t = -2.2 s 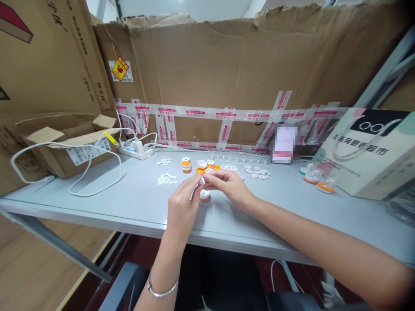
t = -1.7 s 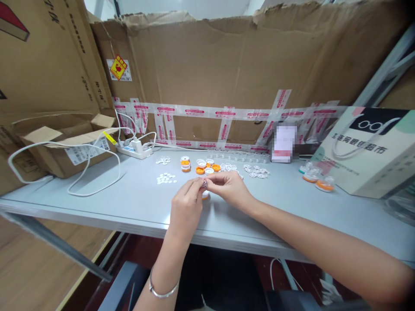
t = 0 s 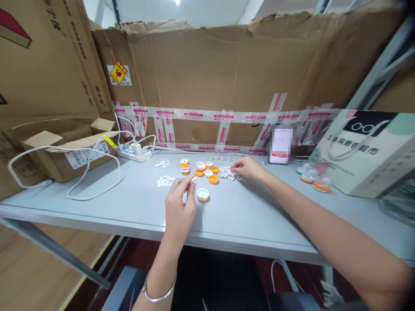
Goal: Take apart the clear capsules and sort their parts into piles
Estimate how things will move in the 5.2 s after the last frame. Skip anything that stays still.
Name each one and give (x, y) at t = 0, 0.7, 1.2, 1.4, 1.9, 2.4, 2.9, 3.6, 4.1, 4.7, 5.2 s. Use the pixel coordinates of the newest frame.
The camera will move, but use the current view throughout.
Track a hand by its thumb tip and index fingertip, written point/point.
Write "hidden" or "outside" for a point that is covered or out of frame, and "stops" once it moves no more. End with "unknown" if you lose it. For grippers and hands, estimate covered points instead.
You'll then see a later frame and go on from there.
white plastic wheel frame: (193, 178) (201, 187) (204, 185) (207, 187) (206, 187) (207, 187) (206, 189) (203, 187) (203, 187) (198, 181) (204, 190)
left hand: (194, 185)/(198, 175) (203, 189)/(205, 188) (201, 190)/(205, 181) (202, 191)/(208, 182) (200, 192)/(207, 182) (202, 191)/(207, 184) (207, 192)/(211, 183) (201, 190)/(206, 183) (201, 190)/(207, 181) (198, 188)/(203, 177) (205, 192)/(209, 177)
right hand: (233, 169)/(232, 170) (205, 188)/(201, 187) (205, 180)/(199, 184) (206, 184)/(200, 188) (206, 187)/(201, 191) (206, 185)/(204, 187) (206, 191)/(204, 190) (206, 187)/(205, 189) (203, 185)/(205, 187) (234, 166)/(233, 168) (206, 183)/(203, 184)

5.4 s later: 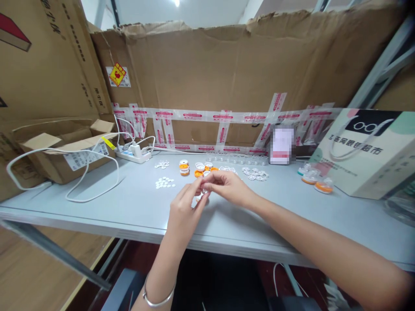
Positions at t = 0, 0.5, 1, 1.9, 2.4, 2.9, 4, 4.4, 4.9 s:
white inner cup: (202, 198) (202, 198) (202, 195) (204, 195) (205, 175) (204, 178) stops
white plastic wheel frame: (204, 190) (253, 168) hidden hidden hidden hidden hidden hidden hidden
left hand: (204, 194)/(205, 177) (201, 192)/(202, 183) (201, 198)/(199, 180) (203, 201)/(201, 187) (201, 201)/(201, 196) (202, 201)/(202, 195) (202, 201)/(203, 203) (205, 200)/(198, 203) (200, 200)/(197, 204)
right hand: (202, 183)/(201, 183) (249, 169)/(254, 169) (212, 180)/(213, 177) (202, 206)/(201, 194) (206, 182)/(202, 173) (202, 183)/(199, 178) (203, 208)/(205, 201) (202, 204)/(203, 200) (201, 204)/(199, 199)

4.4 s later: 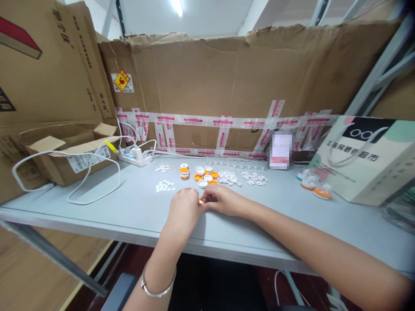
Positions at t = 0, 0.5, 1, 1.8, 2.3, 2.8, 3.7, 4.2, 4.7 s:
left hand: (204, 204)/(198, 207) (200, 205)/(196, 208) (180, 197)/(183, 198) (200, 207)/(203, 201) (202, 206)/(204, 203) (202, 206)/(204, 203) (202, 207)/(206, 204) (201, 206)/(205, 203) (200, 198)/(201, 194)
right hand: (201, 208)/(202, 204) (201, 208)/(199, 204) (200, 209)/(199, 203) (200, 201)/(199, 201) (206, 204)/(207, 208) (206, 203)/(205, 207) (204, 205)/(205, 204) (206, 207)/(206, 205) (201, 193)/(201, 193)

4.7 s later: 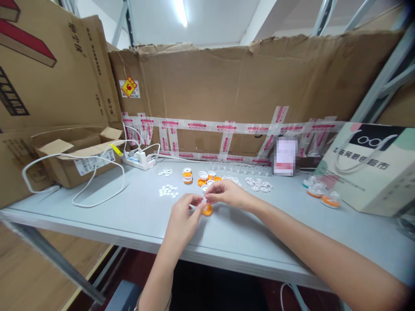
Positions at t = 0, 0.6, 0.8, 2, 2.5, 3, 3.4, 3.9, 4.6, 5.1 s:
orange capsule base: (207, 211) (207, 211) (207, 211) (210, 205) (211, 204) (203, 182) (187, 172) stops
small white disc: (203, 202) (213, 189) (213, 189) hidden hidden (205, 209) (205, 209) (205, 209) hidden hidden
capsule with orange base and white cup: (316, 192) (316, 192) (316, 192) (316, 192) (316, 192) (316, 192) (316, 192) (316, 192) (316, 192) (280, 198)
left hand: (204, 204)/(205, 200) (174, 195)/(176, 196) (167, 190)/(170, 193) (206, 206)/(201, 211) (205, 205)/(201, 210) (159, 175)/(160, 177) (154, 178)/(154, 181) (160, 176)/(158, 178) (203, 211)/(207, 214) (203, 208)/(206, 212)
right hand: (205, 199)/(205, 199) (210, 188)/(213, 192) (213, 190)/(215, 195) (208, 215)/(209, 209) (208, 215)/(209, 210) (203, 187)/(201, 182) (188, 174)/(187, 170) (199, 169)/(197, 170) (303, 176)/(306, 175) unknown

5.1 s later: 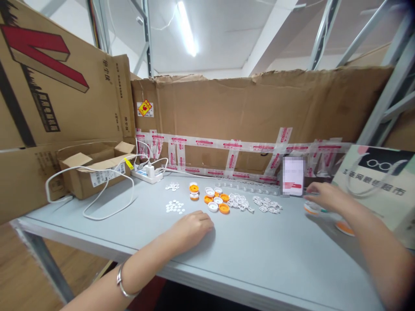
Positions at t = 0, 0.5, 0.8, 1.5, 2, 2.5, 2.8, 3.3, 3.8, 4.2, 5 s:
capsule with orange base and white cup: (289, 221) (232, 229) (228, 226) (229, 229) (231, 219) (229, 227) (228, 224) (226, 227) (221, 225) (217, 222) (220, 229)
clear dome lid: hidden (230, 221) (227, 218) (228, 218) (231, 210) (231, 219) (229, 215) (227, 217) (210, 169) (212, 179) hidden
left hand: (211, 227)/(213, 232) (163, 183)/(163, 184) (165, 186)/(163, 187) (211, 212)/(208, 206) (233, 228)/(228, 228) (233, 240)/(230, 236) (231, 234)/(228, 233) (230, 236)/(232, 233) (226, 237)/(227, 229) (224, 235)/(225, 226) (225, 238)/(225, 231)

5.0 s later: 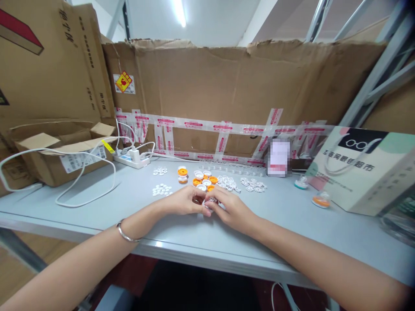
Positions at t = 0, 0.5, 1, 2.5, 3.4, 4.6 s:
white plastic gear insert: (208, 204) (210, 199) (224, 180) (215, 177) (204, 170) (208, 171)
left hand: (212, 216)/(213, 210) (214, 211)/(215, 208) (211, 218)/(217, 206) (210, 180)/(217, 176) (208, 174)/(208, 172) (208, 171)/(208, 171)
right hand: (209, 203)/(207, 206) (224, 191)/(216, 194) (219, 183)/(228, 176) (216, 175)/(215, 174) (227, 169)/(230, 169) (227, 171)/(226, 175)

